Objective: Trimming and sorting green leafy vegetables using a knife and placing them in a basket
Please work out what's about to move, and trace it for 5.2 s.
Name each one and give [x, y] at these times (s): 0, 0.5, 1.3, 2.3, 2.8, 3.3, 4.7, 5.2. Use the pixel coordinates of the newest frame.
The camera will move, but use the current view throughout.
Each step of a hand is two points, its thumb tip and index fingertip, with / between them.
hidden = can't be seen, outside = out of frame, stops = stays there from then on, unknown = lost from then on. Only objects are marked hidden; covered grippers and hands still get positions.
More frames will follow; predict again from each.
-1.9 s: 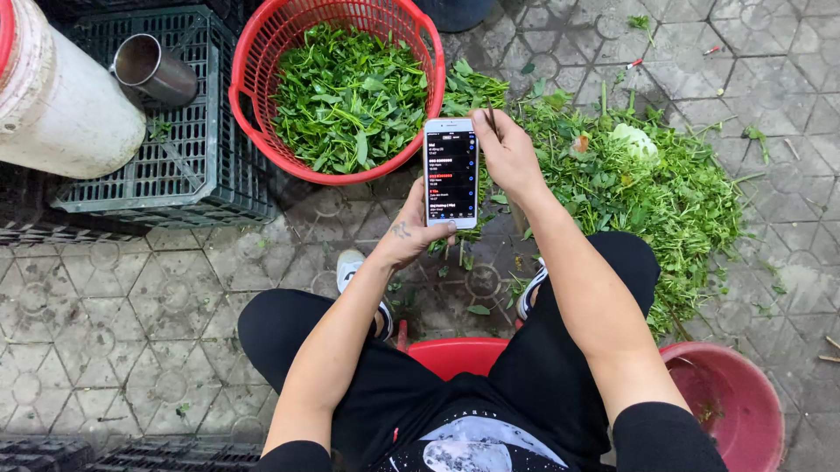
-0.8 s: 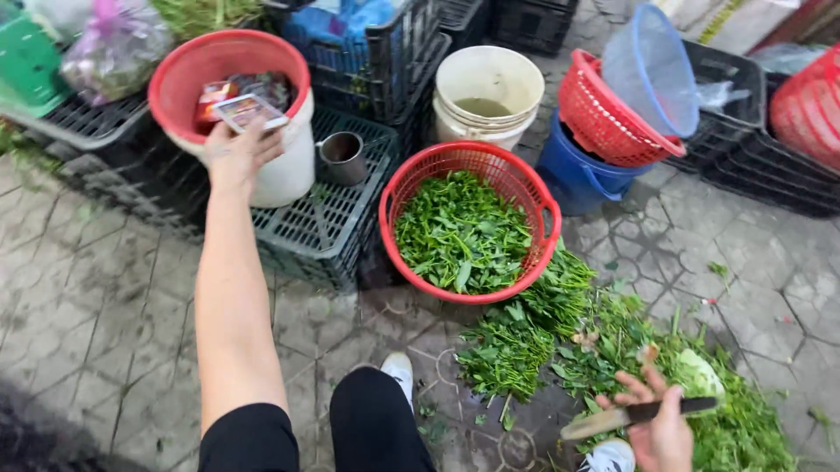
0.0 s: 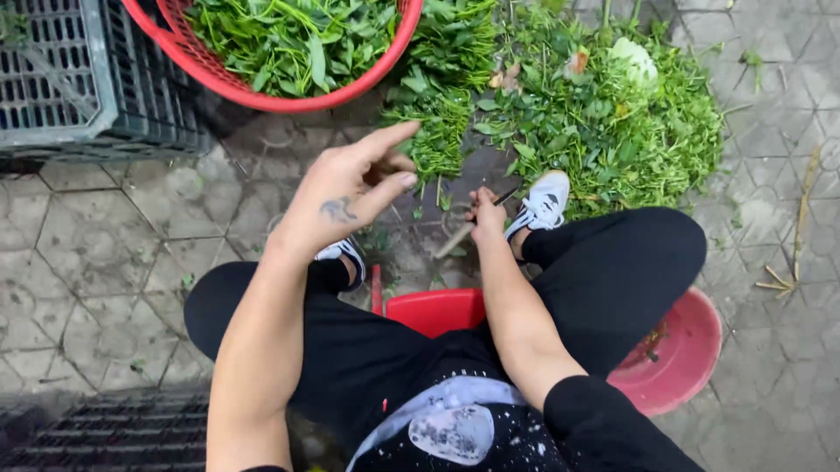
knife with dark handle: [475, 222] [471, 207] [492, 218] [482, 216] [476, 219] [465, 223] [435, 219] [450, 232]
leafy green sprig: hidden hidden [454, 189] [444, 203] [431, 216] [416, 224] [412, 186] [412, 184]
left hand: [408, 182]/[420, 126] [385, 160]/[382, 114] [435, 190]/[434, 177] [448, 208]/[444, 200] [439, 193]/[434, 203] [435, 200]/[439, 205] [422, 169]/[418, 171] [419, 180]/[411, 182]
right hand: [479, 187]/[481, 189] [463, 172]/[465, 176] [475, 174]/[480, 185] [469, 168]/[469, 186] [511, 164]/[458, 167] [486, 154]/[477, 166] [419, 209]/[415, 192] [439, 173]/[437, 158]

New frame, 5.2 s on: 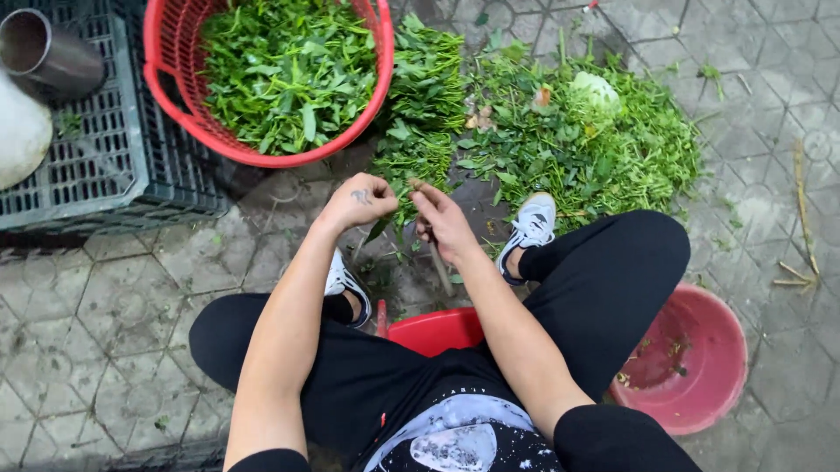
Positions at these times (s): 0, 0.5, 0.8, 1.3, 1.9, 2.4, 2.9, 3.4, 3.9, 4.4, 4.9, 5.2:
knife with dark handle: [433, 249] [471, 236] [454, 249] [457, 248] [472, 211] [464, 220] [440, 229] [455, 193] [489, 204] [452, 198] [471, 236] [461, 242]
leafy green sprig: [394, 210] [298, 84] hidden hidden hidden hidden hidden hidden hidden hidden hidden hidden
leafy green sprig: hidden hidden hidden hidden [419, 202] [412, 188] [421, 190] [415, 199] [418, 196] [412, 186] hidden hidden
left hand: [399, 205]/[394, 209] [284, 113]/[242, 84] [315, 143]/[299, 116] [338, 156]/[321, 129] [411, 212]/[396, 176] [401, 181]/[401, 186] [413, 195]/[414, 199] [400, 200]/[403, 205] [406, 197]/[409, 206] [401, 179]/[403, 193] [276, 98]/[236, 96] [291, 133]/[266, 109]
right hand: [414, 195]/[415, 185] [494, 192]/[483, 204] [451, 223]/[456, 210] [441, 216]/[443, 219] [450, 182]/[451, 181] [491, 166]/[445, 170] [444, 168]/[439, 166] [426, 189]/[446, 166] [515, 166]/[516, 173] [434, 188]/[432, 184] [481, 197]/[488, 193] [455, 208]/[462, 205]

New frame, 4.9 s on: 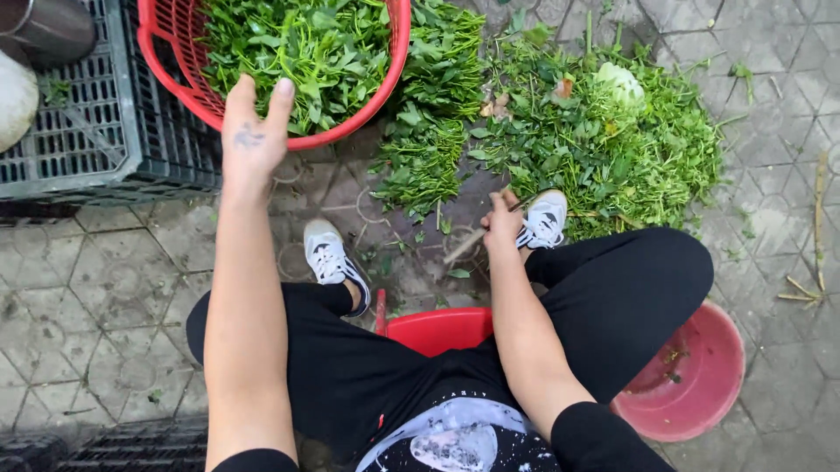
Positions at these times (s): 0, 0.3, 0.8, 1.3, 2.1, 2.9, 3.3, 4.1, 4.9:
knife with dark handle: [480, 233] [468, 237] [464, 242] [482, 226] [494, 227] [465, 235] [460, 236] [474, 243] [467, 233]
leafy green sprig: hidden hidden [433, 205] [430, 210] [437, 213] [416, 219] [425, 217] hidden hidden
leafy green sprig: hidden hidden hidden hidden hidden hidden hidden [445, 218] [429, 185]
left hand: [286, 85]/[241, 77] [302, 129]/[275, 100] [272, 109]/[261, 95] [405, 199]/[401, 189] [424, 198]/[426, 187] [424, 199]/[419, 203] [426, 217]/[426, 175] [345, 116]/[330, 141] [430, 184]/[428, 181]
right hand: [493, 194]/[501, 190] [465, 202]/[472, 198] [454, 212]/[455, 210] [453, 210]/[458, 201] [471, 205]/[472, 194] [458, 178]/[445, 180] [464, 173]/[461, 175] [464, 211]/[465, 206] [480, 173]/[449, 174]

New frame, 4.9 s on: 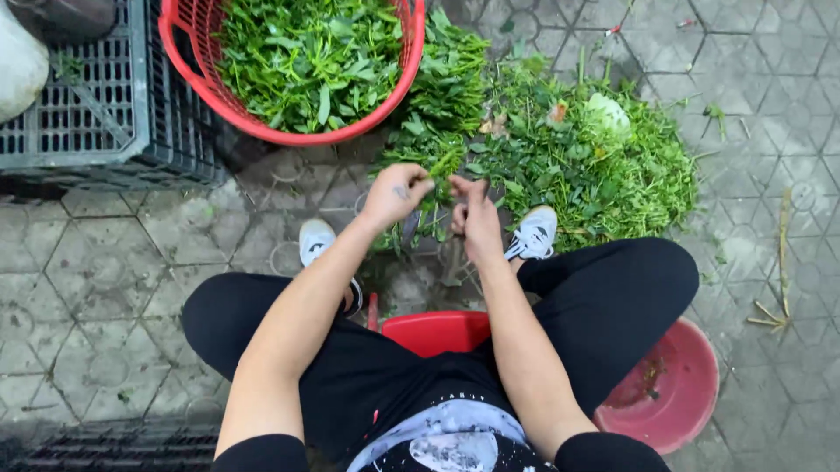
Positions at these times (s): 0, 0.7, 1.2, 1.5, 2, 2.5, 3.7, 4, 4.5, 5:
knife with dark handle: [465, 236] [471, 236] [454, 256] [454, 245] [455, 242] [470, 235] [454, 235] [470, 231] [457, 235] [462, 243]
leafy green sprig: hidden hidden [431, 229] [429, 208] [427, 205] hidden hidden hidden hidden hidden
leafy green sprig: hidden hidden hidden hidden hidden hidden [427, 191] [427, 169] [430, 209] [423, 200]
left hand: [431, 187]/[429, 184] [362, 96]/[332, 65] [371, 131]/[358, 104] [442, 193]/[424, 180] [418, 195]/[418, 199] [407, 130]/[369, 64] [421, 187]/[422, 183] [420, 182]/[423, 178] [430, 205]/[431, 208] [425, 192]/[421, 188]
right hand: [481, 179]/[450, 179] [502, 182]/[487, 195] [444, 228]/[439, 225] [449, 203]/[446, 192] [459, 188]/[439, 194] [503, 184]/[488, 202] [431, 215]/[427, 209] [496, 182]/[449, 186] [467, 174]/[455, 181] [453, 180]/[457, 176]

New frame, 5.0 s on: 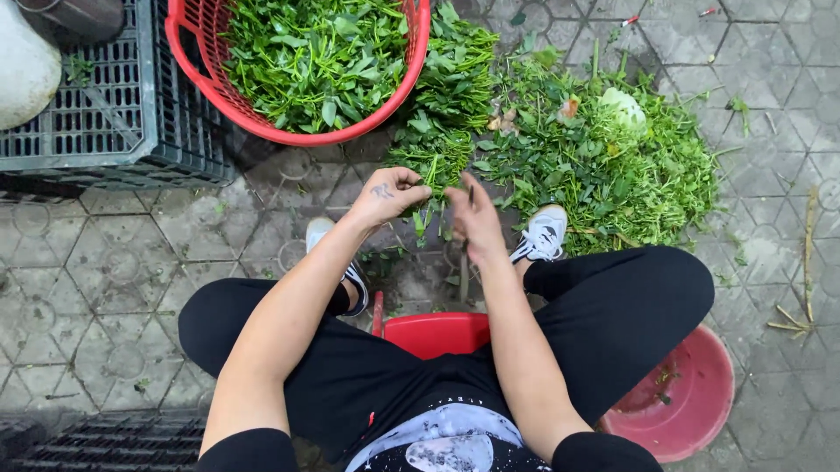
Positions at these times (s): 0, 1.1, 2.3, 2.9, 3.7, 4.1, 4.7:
knife with dark handle: [466, 245] [458, 240] [481, 237] [480, 236] [466, 245] [481, 228] [494, 221]
leafy green sprig: hidden [433, 192] [431, 197] [439, 191] [436, 194] [439, 211] [395, 136]
left hand: [428, 192]/[424, 189] [276, 76]/[270, 58] [436, 188]/[432, 166] [427, 188]/[426, 181] [426, 203]/[429, 199] [429, 210]/[424, 218] [386, 155]/[383, 154]
right hand: [455, 181]/[462, 175] [455, 193]/[457, 196] [454, 194]/[455, 188] [472, 182]/[473, 181] [458, 185]/[455, 176] [533, 175]/[517, 187] [526, 169]/[532, 168]

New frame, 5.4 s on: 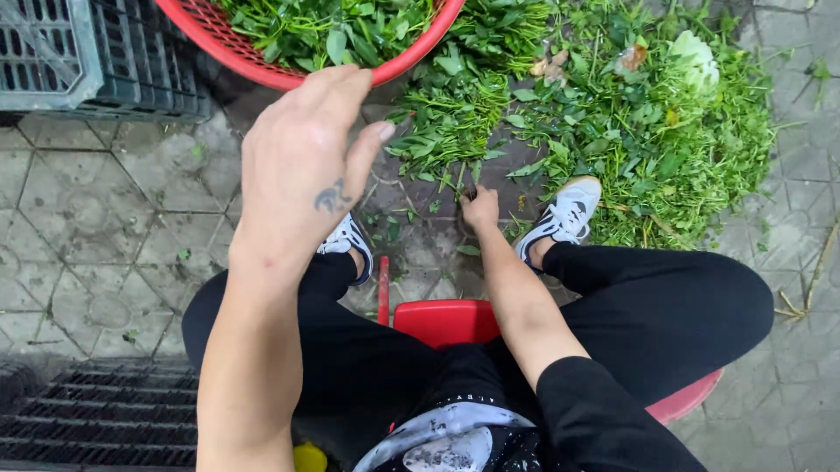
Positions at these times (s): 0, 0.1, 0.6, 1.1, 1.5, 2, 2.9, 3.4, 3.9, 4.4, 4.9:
knife with dark handle: [474, 231] [479, 232] [520, 220] [539, 207] [494, 194] [495, 223] [497, 226] [510, 224] [502, 228] [480, 245] [511, 214]
leafy green sprig: hidden hidden hidden hidden hidden [450, 164] [452, 175] [481, 171] [486, 182] [473, 181] [480, 213]
left hand: [384, 126]/[367, 77] [401, 130]/[387, 77] [459, 166]/[453, 136] [415, 206]/[408, 153] [366, 170]/[340, 114] [395, 163]/[368, 135] [420, 171]/[415, 166] [454, 160]/[454, 158] [480, 192]/[476, 186] [466, 183]/[460, 184] [473, 188]/[474, 192]
right hand: [463, 194]/[475, 189] [466, 192]/[470, 196] [499, 185]/[501, 181] [589, 165]/[582, 173] [493, 145]/[501, 141] [479, 173]/[481, 169] [494, 170]/[496, 164] [537, 164]/[538, 162] [524, 166]/[523, 161] [486, 173]/[480, 162] [596, 168]/[556, 180]

